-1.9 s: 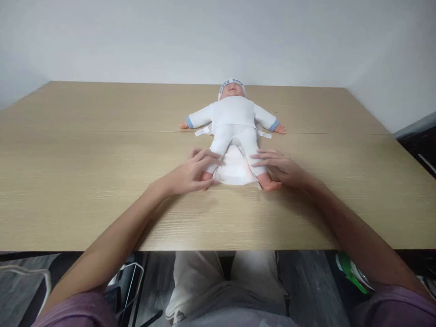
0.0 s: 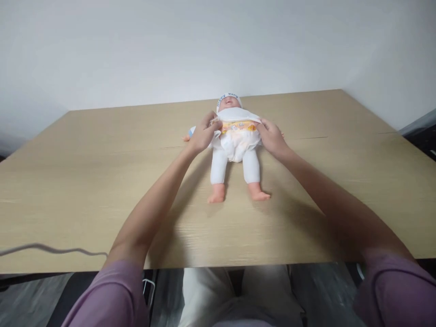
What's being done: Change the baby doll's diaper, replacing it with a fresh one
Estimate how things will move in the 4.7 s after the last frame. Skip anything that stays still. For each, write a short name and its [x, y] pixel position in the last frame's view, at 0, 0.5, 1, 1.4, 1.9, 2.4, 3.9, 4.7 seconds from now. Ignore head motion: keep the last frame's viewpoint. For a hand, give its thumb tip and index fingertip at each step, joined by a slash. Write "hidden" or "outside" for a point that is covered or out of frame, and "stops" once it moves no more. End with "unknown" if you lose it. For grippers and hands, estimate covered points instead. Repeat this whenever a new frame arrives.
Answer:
baby doll in white outfit: [234, 125] [232, 124] [233, 141] stops
white diaper with orange band: [238, 140] [233, 138] [235, 157] [235, 157] [236, 162] stops
right hand: [251, 120]/[252, 128] [243, 123]/[243, 126] [247, 138]/[247, 141] [262, 143]/[265, 144] [264, 157]/[274, 158] [267, 154]/[275, 160] [265, 137]/[269, 149] [265, 140]/[268, 149]

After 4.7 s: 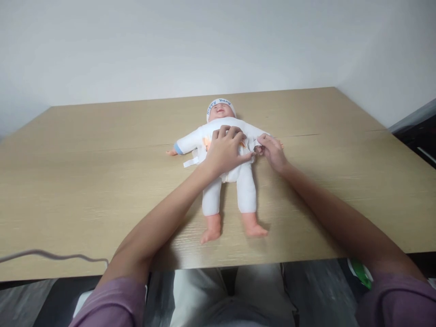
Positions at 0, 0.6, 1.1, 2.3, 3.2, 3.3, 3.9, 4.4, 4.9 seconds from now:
left hand: [252, 154]/[246, 141] [253, 155]/[246, 142] [252, 157]/[246, 143] [254, 155]/[245, 141] [193, 158]/[190, 151] [191, 162]/[187, 158] [194, 162]/[189, 160] [192, 155]/[184, 164] [216, 137]/[212, 150]
right hand: [257, 136]/[261, 147] [245, 137]/[252, 148] [244, 138]/[248, 148] [254, 158]/[241, 147] [251, 158]/[240, 142] [243, 156]/[236, 144] [208, 155]/[209, 146] [207, 155]/[209, 146] [208, 153]/[208, 139]

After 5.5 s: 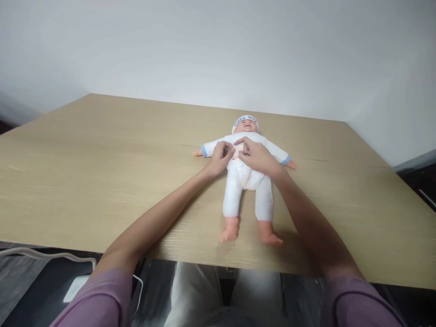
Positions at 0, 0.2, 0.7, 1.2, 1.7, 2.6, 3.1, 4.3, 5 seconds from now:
left hand: [236, 149]/[231, 150] [233, 149]/[230, 150] [242, 183]/[240, 186] [249, 187]/[238, 187] [246, 187]/[239, 184] [241, 187]/[239, 187] [241, 187]/[240, 187] [244, 184]/[232, 178] [244, 185]/[239, 182]
right hand: [242, 155]/[235, 147] [244, 154]/[235, 146] [248, 172]/[241, 167] [254, 192]/[257, 194] [254, 194]/[254, 187] [252, 199]/[250, 189] [251, 198]/[250, 189] [260, 187]/[263, 184] [260, 188]/[264, 189]

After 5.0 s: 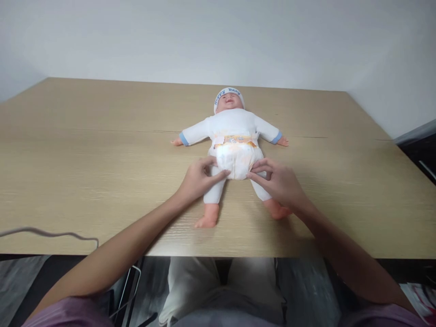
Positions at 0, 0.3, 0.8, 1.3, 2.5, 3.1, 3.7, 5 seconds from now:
left hand: [229, 172]/[224, 169] [232, 173]/[229, 169] [227, 169]/[224, 165] [222, 161]/[225, 159] [231, 170]/[229, 170] [234, 176]/[231, 167] stops
right hand: [247, 174]/[252, 174] [243, 180]/[247, 176] [244, 174]/[249, 176] [246, 170]/[252, 178] [241, 174]/[255, 180] [238, 174]/[240, 176] stops

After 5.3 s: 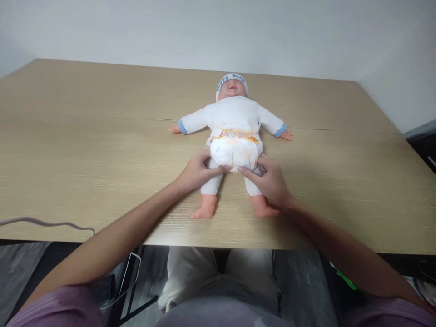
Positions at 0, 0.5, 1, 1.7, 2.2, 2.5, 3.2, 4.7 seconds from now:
left hand: [231, 167]/[228, 159] [226, 162]/[226, 157] [226, 161]/[225, 159] [226, 161]/[225, 158] [221, 151]/[220, 162] [221, 151]/[221, 161] [221, 151]/[221, 162] [216, 146]/[215, 163]
right hand: [239, 168]/[245, 169] [242, 166]/[253, 174] [247, 161]/[264, 174] [257, 152]/[249, 164] [259, 151]/[266, 170] [258, 154]/[269, 171] [262, 148]/[270, 171] [261, 150]/[264, 171]

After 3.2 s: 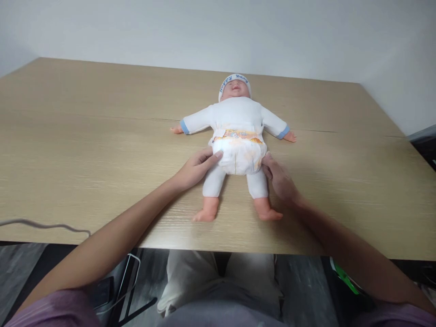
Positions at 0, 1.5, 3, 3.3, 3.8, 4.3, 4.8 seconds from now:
left hand: [224, 152]/[223, 164] [219, 147]/[218, 165] [200, 135]/[212, 149] [209, 136]/[204, 123] [210, 126]/[206, 113] [213, 123]/[207, 114] [209, 129]/[205, 117]
right hand: [266, 150]/[274, 174] [265, 152]/[267, 173] [282, 146]/[279, 150] [272, 141]/[277, 129] [265, 126]/[268, 120] [264, 125]/[268, 121] [266, 129]/[268, 123]

